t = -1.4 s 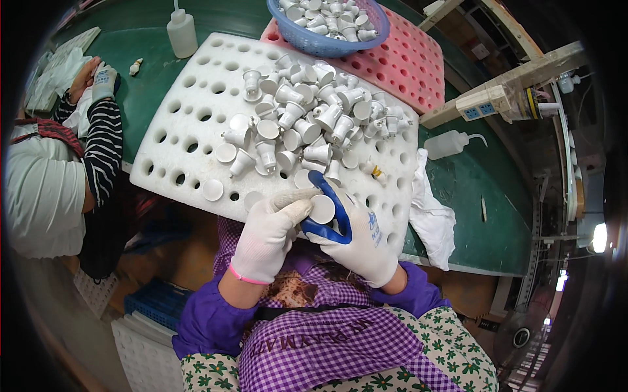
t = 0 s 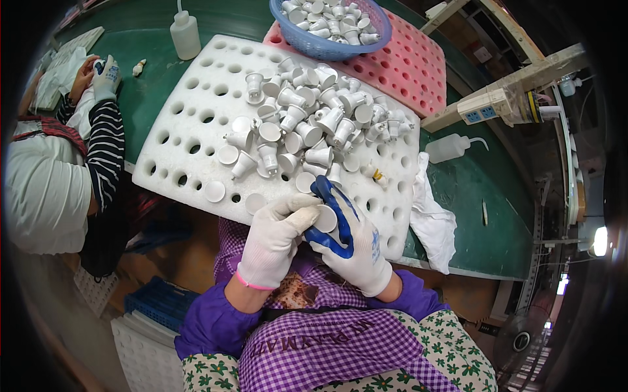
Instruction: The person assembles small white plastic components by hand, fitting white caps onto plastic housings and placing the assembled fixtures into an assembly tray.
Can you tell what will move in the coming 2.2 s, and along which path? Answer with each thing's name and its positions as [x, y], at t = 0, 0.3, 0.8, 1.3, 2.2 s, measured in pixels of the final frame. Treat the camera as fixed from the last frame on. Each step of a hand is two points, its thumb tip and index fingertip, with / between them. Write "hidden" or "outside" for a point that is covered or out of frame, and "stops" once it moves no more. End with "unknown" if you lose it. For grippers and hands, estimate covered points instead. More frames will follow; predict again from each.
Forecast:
left hand: [309, 209]/[320, 201] [314, 208]/[322, 198] [320, 217]/[328, 204] [334, 224]/[332, 211] [312, 221]/[321, 211]
right hand: [313, 238]/[325, 183] [313, 234]/[327, 181] [336, 242]/[335, 197] [339, 231]/[338, 200] [333, 235]/[332, 210]

